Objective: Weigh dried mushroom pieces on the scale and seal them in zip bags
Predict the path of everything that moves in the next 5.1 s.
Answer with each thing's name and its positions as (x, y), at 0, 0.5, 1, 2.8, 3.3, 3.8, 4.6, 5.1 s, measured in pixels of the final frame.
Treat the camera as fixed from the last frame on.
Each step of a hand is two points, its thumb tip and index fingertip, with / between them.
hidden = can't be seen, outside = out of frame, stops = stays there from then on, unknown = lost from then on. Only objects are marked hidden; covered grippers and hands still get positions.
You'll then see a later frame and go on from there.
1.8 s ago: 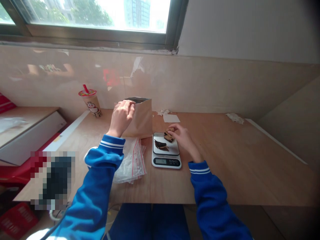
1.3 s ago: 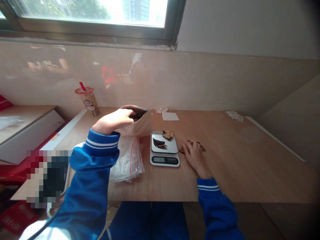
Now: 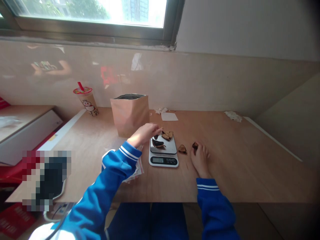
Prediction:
brown kraft paper pouch: (130, 115) (130, 115) (130, 115) hidden hidden (135, 133) (132, 115) (132, 115)
small dark mushroom piece: (157, 135) (158, 139) (158, 139) (158, 139) (158, 139) (158, 139) (160, 137) (195, 145)
dark lobed mushroom piece: hidden hidden hidden hidden hidden (135, 136) (145, 109) (152, 136)
right hand: (193, 149)/(195, 143) (194, 149)/(195, 143) (194, 149)/(194, 143) (191, 148)/(186, 146) (190, 147)/(187, 145) (191, 148)/(187, 145) (162, 136)/(161, 137) (192, 145)/(192, 143)

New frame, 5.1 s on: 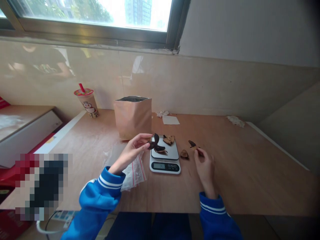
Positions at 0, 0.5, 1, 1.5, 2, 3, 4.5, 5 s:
dark lobed mushroom piece: (154, 141) (157, 141) (162, 143) stops
left hand: (151, 144)/(153, 137) (156, 141)/(159, 140) (160, 144)/(167, 146) (139, 159)/(143, 162) (141, 164)/(144, 166) (138, 165)/(136, 162) unknown
right hand: (195, 150)/(194, 149) (188, 156)/(186, 149) (185, 158)/(184, 151) (187, 158)/(185, 152) (187, 158)/(186, 152) (188, 157)/(187, 152) (187, 153)/(184, 149) (161, 140)/(162, 140)

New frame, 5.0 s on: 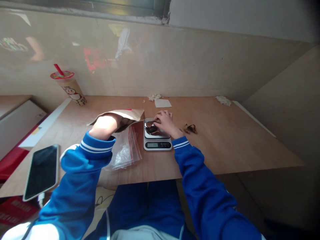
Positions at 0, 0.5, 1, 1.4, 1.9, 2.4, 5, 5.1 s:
brown kraft paper pouch: hidden (128, 107) (125, 97) (125, 97) (125, 97) (125, 97) hidden (125, 110)
dark lobed mushroom piece: (153, 125) (183, 139) (182, 137) stops
pale cream mushroom piece: hidden (125, 90) (126, 79) (161, 130) (166, 128) stops
right hand: (153, 122)/(154, 121) (187, 137)/(184, 135) (191, 139)/(187, 135) (166, 136)/(165, 127) (168, 131)/(170, 129) (182, 134)/(181, 130) (183, 137)/(181, 133) (183, 137)/(181, 133)

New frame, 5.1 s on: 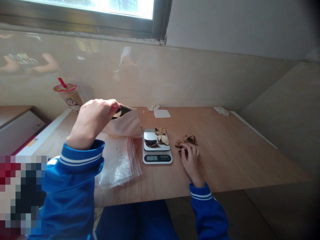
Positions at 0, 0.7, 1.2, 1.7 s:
brown kraft paper pouch: (124, 123) (121, 115) stops
pale cream mushroom piece: (163, 140) (175, 140) (177, 142) (177, 142)
small curled mushroom piece: (117, 113) (153, 131) (152, 136) (152, 136)
left hand: (118, 107)/(118, 110) (153, 131)/(155, 131) (145, 130)/(147, 132) (130, 152)/(132, 152)
right hand: (183, 150)/(181, 145) (175, 144)/(174, 139) (180, 149)/(181, 140) (178, 149)/(182, 140)

